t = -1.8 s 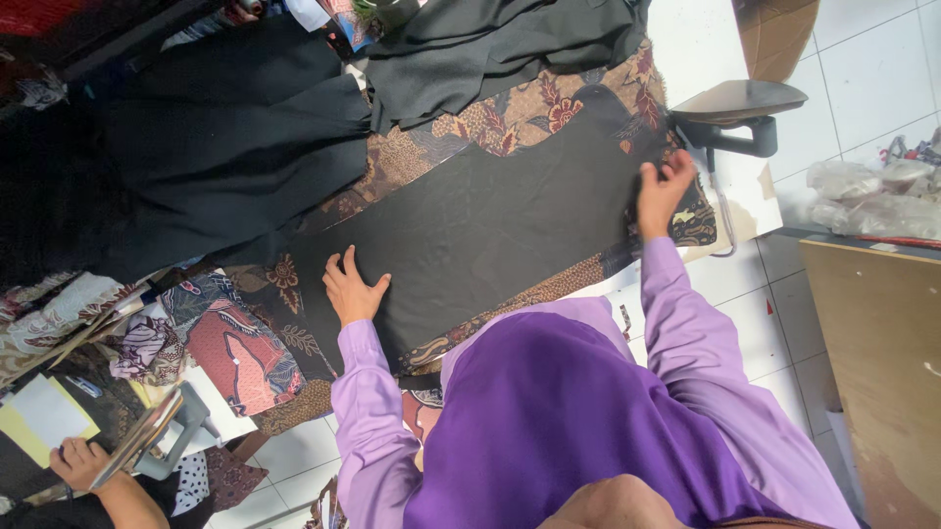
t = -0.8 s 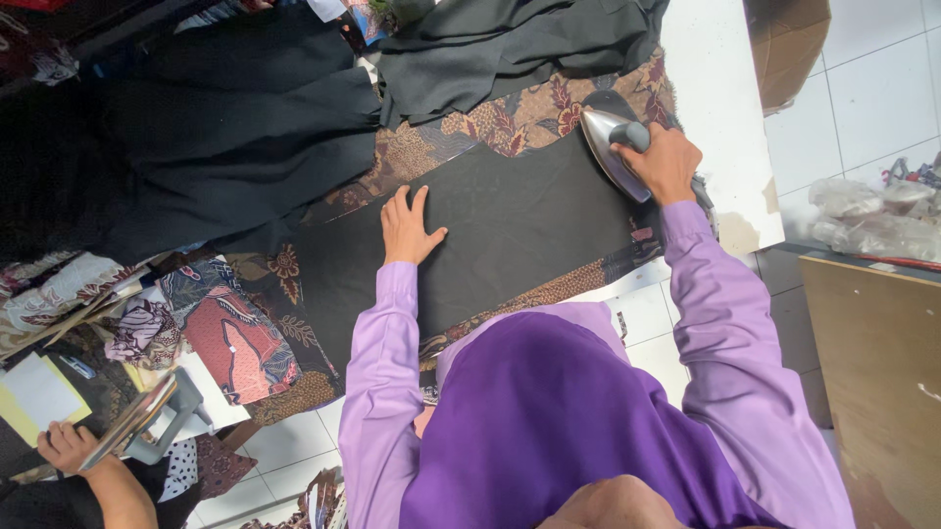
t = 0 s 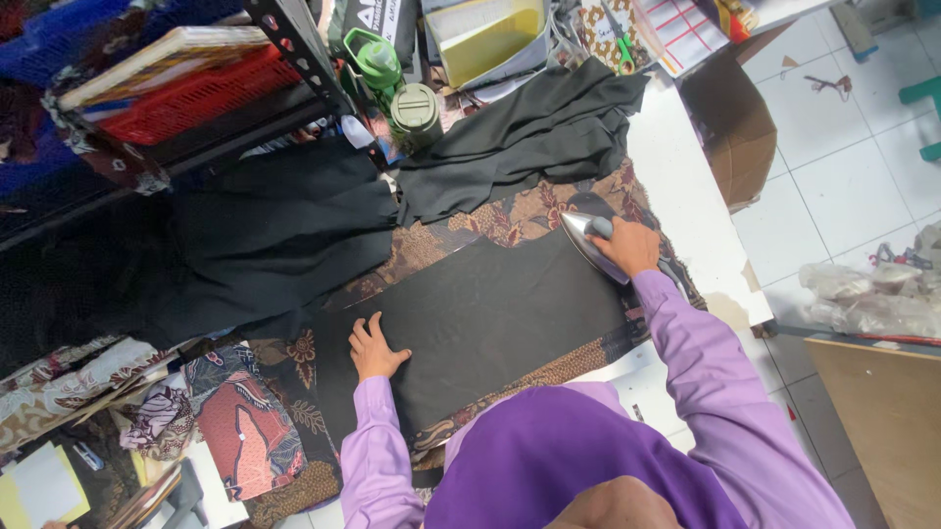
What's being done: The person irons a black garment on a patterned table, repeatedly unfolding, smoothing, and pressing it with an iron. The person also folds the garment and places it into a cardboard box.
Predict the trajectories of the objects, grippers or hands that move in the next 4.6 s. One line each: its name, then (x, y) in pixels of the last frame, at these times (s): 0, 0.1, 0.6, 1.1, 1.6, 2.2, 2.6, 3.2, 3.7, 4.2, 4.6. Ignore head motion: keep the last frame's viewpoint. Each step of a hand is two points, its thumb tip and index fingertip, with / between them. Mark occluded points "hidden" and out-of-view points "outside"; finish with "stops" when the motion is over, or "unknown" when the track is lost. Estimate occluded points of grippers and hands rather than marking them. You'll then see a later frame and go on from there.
clothes iron with grey handle: (594, 242) (595, 243) (575, 259) (588, 285) (602, 295) (587, 247) (586, 239) (691, 181) (681, 200) stops
left hand: (410, 355)/(377, 314) (408, 356)/(376, 314) (405, 358)/(371, 317) (412, 358)/(379, 318) (422, 360)/(389, 321) (506, 342)/(499, 323) (610, 326)/(615, 312) (613, 319)/(616, 303) (610, 304)/(615, 299) (598, 284)/(597, 285) (603, 288)/(594, 293)
right hand: (588, 239)/(613, 233) (588, 236)/(612, 232) (564, 251)/(592, 249) (582, 276)/(605, 276) (593, 294)/(619, 292) (585, 252)/(599, 238) (581, 246)/(594, 232) (682, 196)/(689, 191) (677, 232)/(690, 224) (666, 290)/(669, 280) (633, 296)/(634, 284)

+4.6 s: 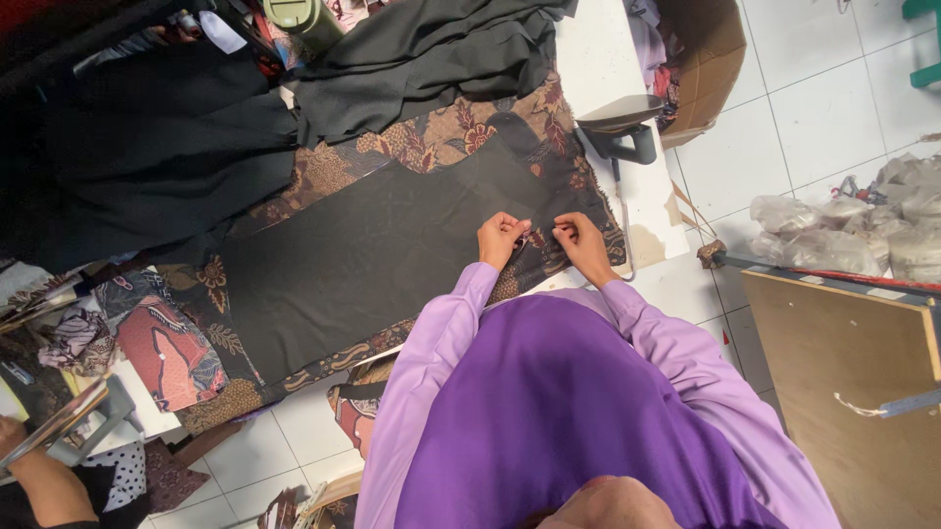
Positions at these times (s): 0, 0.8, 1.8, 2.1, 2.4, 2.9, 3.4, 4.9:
flat black fabric sheet: (385, 253) (367, 258) (353, 369) (341, 376) (341, 376) hidden hidden hidden
pink and navy batik fabric piece: hidden hidden (299, 311) (299, 311) (304, 307) (213, 452) (402, 503) (308, 524)
left hand: (528, 221)/(519, 226) (482, 196)/(478, 204) (253, 391)/(258, 398) (364, 288)/(349, 295) (366, 273)/(359, 276) (229, 495)/(208, 486) (448, 441)/(442, 426) (483, 406)/(469, 404)
right hand: (555, 232)/(559, 219) (529, 242)/(527, 226) (513, 240)/(501, 189) (514, 232)/(502, 182) (515, 231)/(501, 180) (485, 242)/(464, 197) (449, 407)/(436, 400) (472, 354)/(463, 359)

